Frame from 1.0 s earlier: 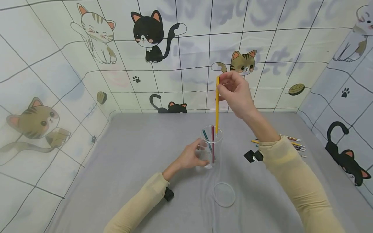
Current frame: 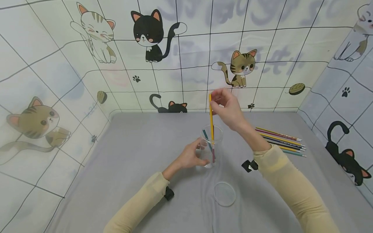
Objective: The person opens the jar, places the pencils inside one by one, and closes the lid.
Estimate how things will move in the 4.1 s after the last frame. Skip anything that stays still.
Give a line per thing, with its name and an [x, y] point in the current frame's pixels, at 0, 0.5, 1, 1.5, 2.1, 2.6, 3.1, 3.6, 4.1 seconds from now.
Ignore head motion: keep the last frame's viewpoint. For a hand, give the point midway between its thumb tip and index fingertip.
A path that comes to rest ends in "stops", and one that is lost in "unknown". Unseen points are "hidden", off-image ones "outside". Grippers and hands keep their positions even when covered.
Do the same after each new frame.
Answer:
yellow pencil: [212, 122] [212, 126] [212, 131] [211, 133] [209, 135] [210, 139] [211, 145] stops
right hand: [213, 100] [213, 104] [212, 109] [212, 111] [210, 113] [209, 116] [210, 114] [217, 113] [232, 113]

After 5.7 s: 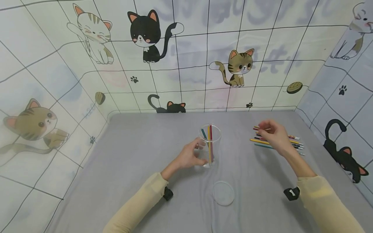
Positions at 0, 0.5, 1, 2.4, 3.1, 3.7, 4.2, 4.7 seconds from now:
right hand: [262, 129] [264, 132] [263, 136] [262, 142] [262, 143] [261, 147] [261, 147] [262, 142]

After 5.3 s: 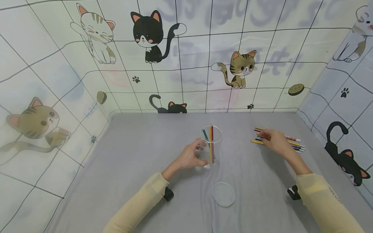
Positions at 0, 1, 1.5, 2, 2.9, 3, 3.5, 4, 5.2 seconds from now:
teal pencil: hidden [275, 148] [269, 144] [262, 141] [255, 133] [254, 132] [250, 128] [243, 120] [227, 105]
right hand: [263, 139] [260, 132] [258, 128] [255, 122] [252, 112] [251, 111] [249, 104] [245, 95] [234, 78]

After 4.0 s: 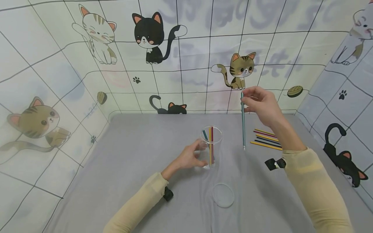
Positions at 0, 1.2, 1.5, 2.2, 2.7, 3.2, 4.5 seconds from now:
teal pencil: [243, 120] [227, 105] [224, 105] [217, 113] [214, 119] [212, 125] [208, 134]
right hand: [244, 96] [234, 80] [232, 79] [222, 89] [219, 96] [216, 102] [214, 111]

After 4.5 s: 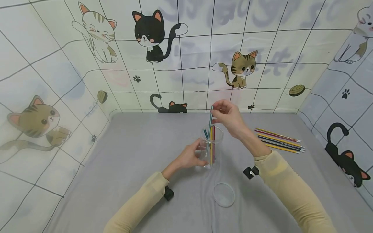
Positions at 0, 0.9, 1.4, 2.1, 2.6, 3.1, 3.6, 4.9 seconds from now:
teal pencil: [209, 133] [210, 135] [210, 145] stops
right hand: [215, 110] [214, 112] [214, 112] [221, 112] [227, 113] [235, 115] [242, 118] [261, 129]

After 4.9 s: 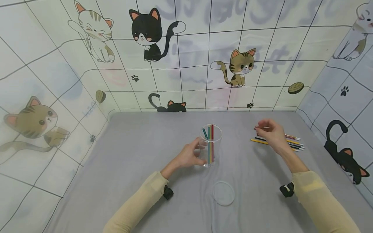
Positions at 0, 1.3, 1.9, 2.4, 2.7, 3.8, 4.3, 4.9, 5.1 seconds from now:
yellow pencil: [266, 143] [266, 143] [266, 143] [266, 143] [266, 143] [275, 148] [271, 147] [264, 147] [261, 146]
right hand: [260, 127] [263, 132] [263, 135] [262, 136] [261, 137] [258, 142] [260, 137] [259, 126] [259, 123]

